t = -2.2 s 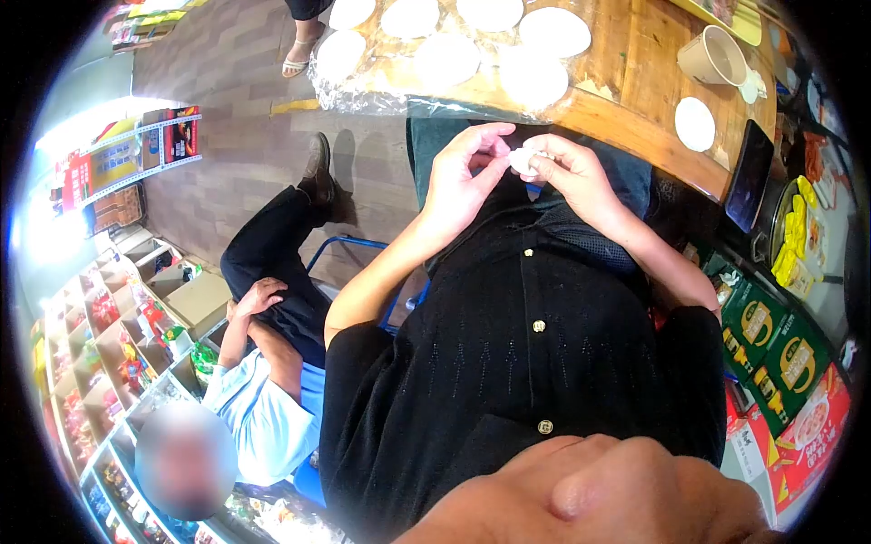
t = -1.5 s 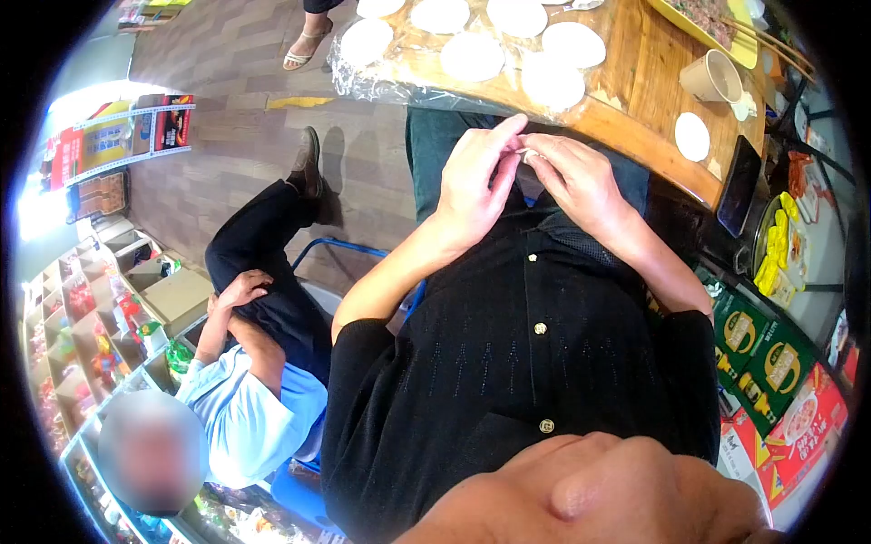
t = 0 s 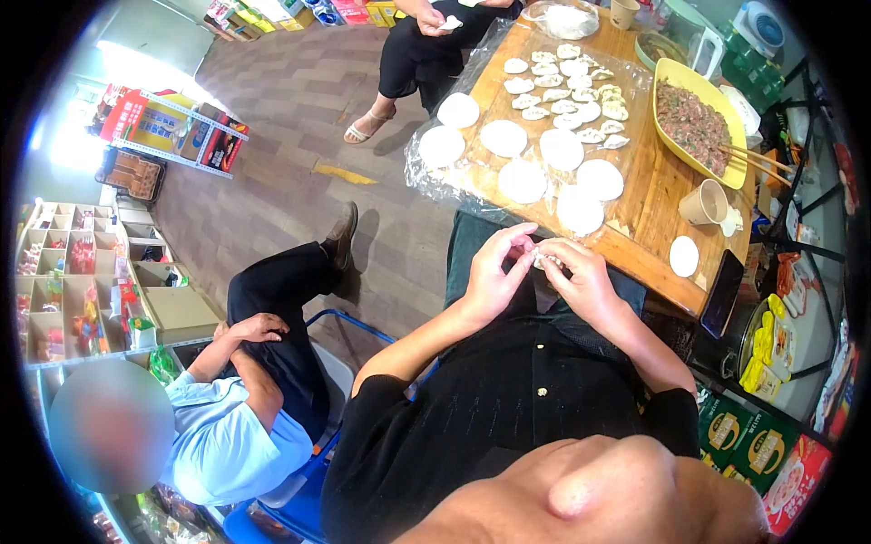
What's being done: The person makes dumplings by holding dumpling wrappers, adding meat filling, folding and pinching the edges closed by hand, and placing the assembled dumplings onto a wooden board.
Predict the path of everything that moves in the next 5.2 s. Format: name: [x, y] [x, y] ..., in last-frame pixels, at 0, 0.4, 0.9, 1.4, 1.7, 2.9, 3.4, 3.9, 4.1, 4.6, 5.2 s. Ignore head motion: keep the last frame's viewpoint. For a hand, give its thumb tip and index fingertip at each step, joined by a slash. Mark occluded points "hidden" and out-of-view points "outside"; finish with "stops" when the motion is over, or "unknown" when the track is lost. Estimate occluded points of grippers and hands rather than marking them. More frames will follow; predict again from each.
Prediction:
white folded dumpling: [536, 256] [536, 257] [534, 254] [540, 237] [558, 246] hidden [616, 203] [622, 57] [618, 60] [615, 65] [610, 63]
left hand: [533, 255]/[532, 225] [528, 260]/[530, 228] [530, 261]/[530, 225] [538, 243]/[541, 226] [548, 249]/[555, 230] [582, 272]/[604, 257] [619, 223]/[629, 200] [624, 70]/[624, 54] [618, 66]/[622, 55] [612, 69]/[620, 63] [578, 55]/[580, 51]
right hand: [544, 263]/[542, 252] [541, 261]/[542, 250] [541, 259]/[537, 245] [578, 226]/[562, 202] [586, 214]/[541, 214] [621, 224]/[578, 222] [673, 199]/[624, 191] [667, 224]/[636, 211] [667, 221]/[636, 209] [669, 218]/[640, 208] [663, 262]/[638, 243]

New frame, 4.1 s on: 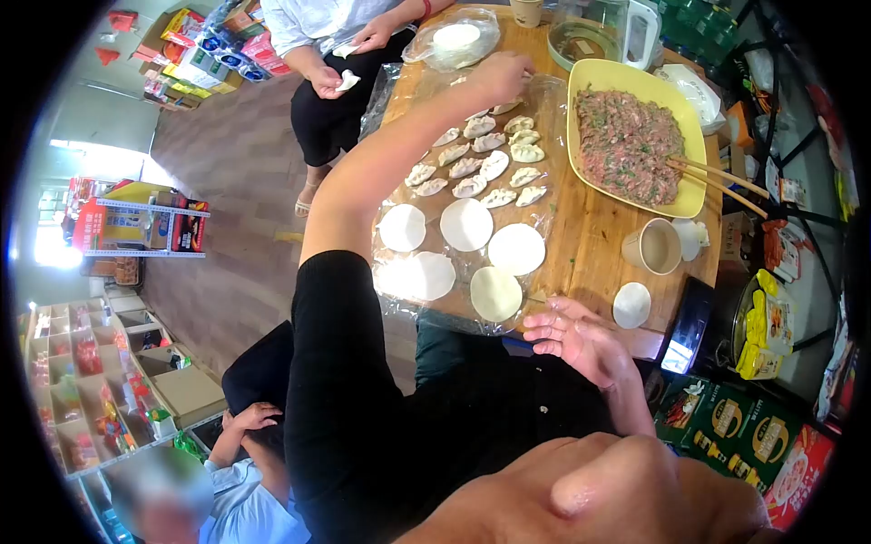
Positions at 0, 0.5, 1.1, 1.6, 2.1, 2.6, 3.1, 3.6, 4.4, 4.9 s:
round white dumpling wrapper: [495, 294] [495, 294] [495, 294] [495, 294] [495, 294] [498, 298] [495, 345] [507, 353] [495, 361] [502, 354]
pair of wooden chopsticks: [721, 181] [721, 181] [721, 181] [721, 181] [721, 181] [721, 181] [721, 181] [721, 181] [737, 164] [672, 177]
left hand: [524, 87]/[528, 70] [520, 91]/[528, 79] [445, 122]/[452, 109] [397, 305]/[400, 300] [475, 293]/[474, 284] [484, 283]/[480, 272] [486, 348]/[487, 316] [489, 356]/[513, 340] [484, 365]/[504, 343] [488, 348]/[513, 335]
right hand: [579, 320]/[544, 303] [581, 317]/[549, 302] [569, 375]/[541, 354] [508, 448]/[484, 419] [521, 304]/[523, 295] [518, 311]/[522, 300] [504, 346]/[497, 332] [526, 346]/[530, 332] [715, 155]/[710, 148] [657, 173]/[652, 161]

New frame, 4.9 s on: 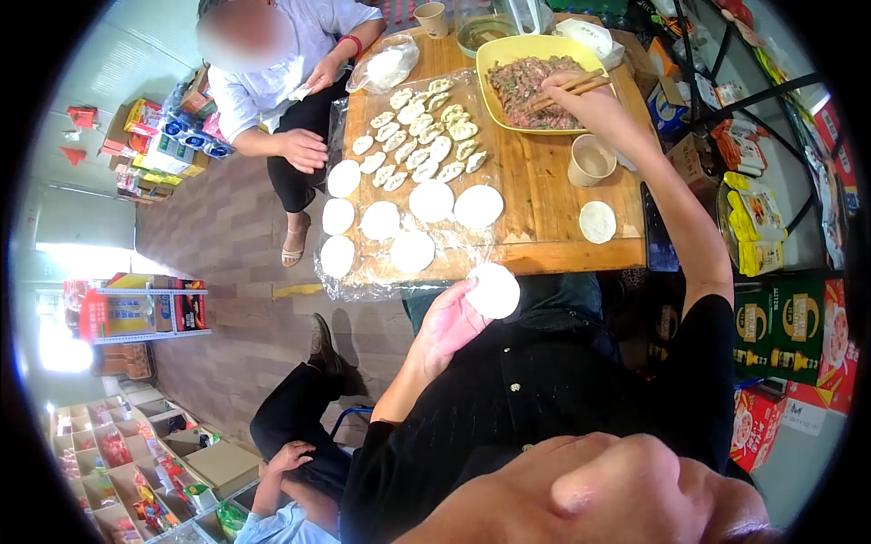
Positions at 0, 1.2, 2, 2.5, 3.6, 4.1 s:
round white dumpling wrapper: [491, 291] [494, 286] [495, 294] [496, 293] [504, 243] [484, 258]
pair of wooden chopsticks: [569, 91] [578, 97] [589, 98] [599, 97] [590, 206] [587, 208]
dollop of pink meat filling: hidden hidden hidden [535, 105] [491, 241] [475, 259]
left hand: [473, 281]/[494, 268] [476, 274]/[495, 264] [477, 285]/[495, 273] [479, 284]/[497, 272] [435, 215]/[494, 213] [421, 237]/[471, 226]
right hand: [551, 91]/[548, 88] [560, 94]/[556, 92] [578, 88]/[566, 88] [589, 85]/[580, 83] [607, 200]/[587, 182] [618, 202]/[595, 165]

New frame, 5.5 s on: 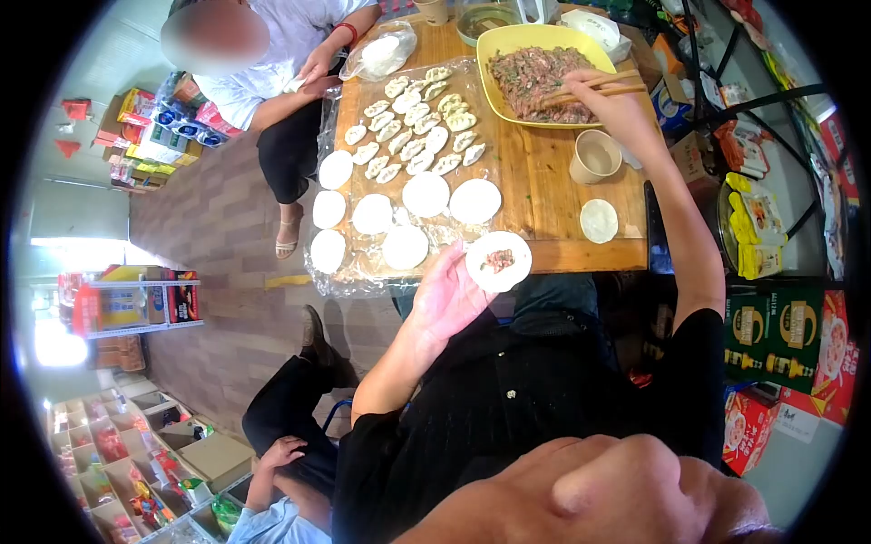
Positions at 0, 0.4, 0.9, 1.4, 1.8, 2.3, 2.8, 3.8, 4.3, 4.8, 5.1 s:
round white dumpling wrapper: [498, 261] [500, 255] [497, 256] [489, 265] [480, 262] [483, 266] [484, 267] [473, 266] [466, 266] [479, 268] [526, 282]
pair of wooden chopsticks: [592, 88] [603, 92] [576, 230] [576, 231] [569, 213] [561, 201] [537, 221] [547, 217] [662, 90] [624, 88] [623, 90]
dollop of pink meat filling: [499, 260] [500, 254] [489, 259] [481, 266] [475, 263] [480, 267] [476, 269] [467, 264] [465, 264] [478, 266] [525, 280]
left hand: [455, 242]/[494, 240] [455, 235]/[496, 234] [442, 232]/[495, 229] [429, 240]/[487, 237] [424, 241]/[476, 232] [439, 249]/[481, 236] [430, 247]/[482, 235] [419, 249]/[470, 234] [416, 253]/[459, 238] [427, 256]/[473, 241] [484, 259]/[522, 249]
right hand: [575, 85]/[567, 81] [599, 82]/[586, 77] [606, 219]/[583, 181] [599, 226]/[586, 191] [586, 198]/[580, 191] [571, 174]/[565, 177] [572, 209]/[565, 205] [591, 199]/[580, 201] [657, 77]/[645, 73] [619, 106]/[633, 99] [577, 221]/[521, 236]

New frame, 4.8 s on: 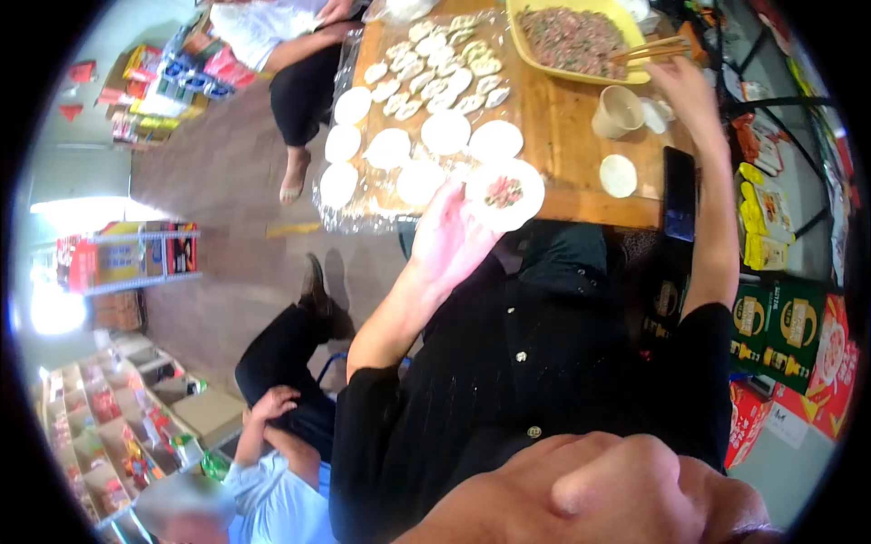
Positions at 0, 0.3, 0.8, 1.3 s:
round white dumpling wrapper: [505, 193] [551, 214] [551, 241] [593, 182]
dollop of pink meat filling: [504, 192] [549, 213] hidden hidden
left hand: [451, 175]/[499, 167] [510, 186]/[547, 183] [572, 255]/[575, 195] [595, 162]/[593, 144]
right hand: [647, 65]/[660, 64] [603, 162]/[545, 173] [583, 210]/[549, 213] [615, 223]/[599, 214]

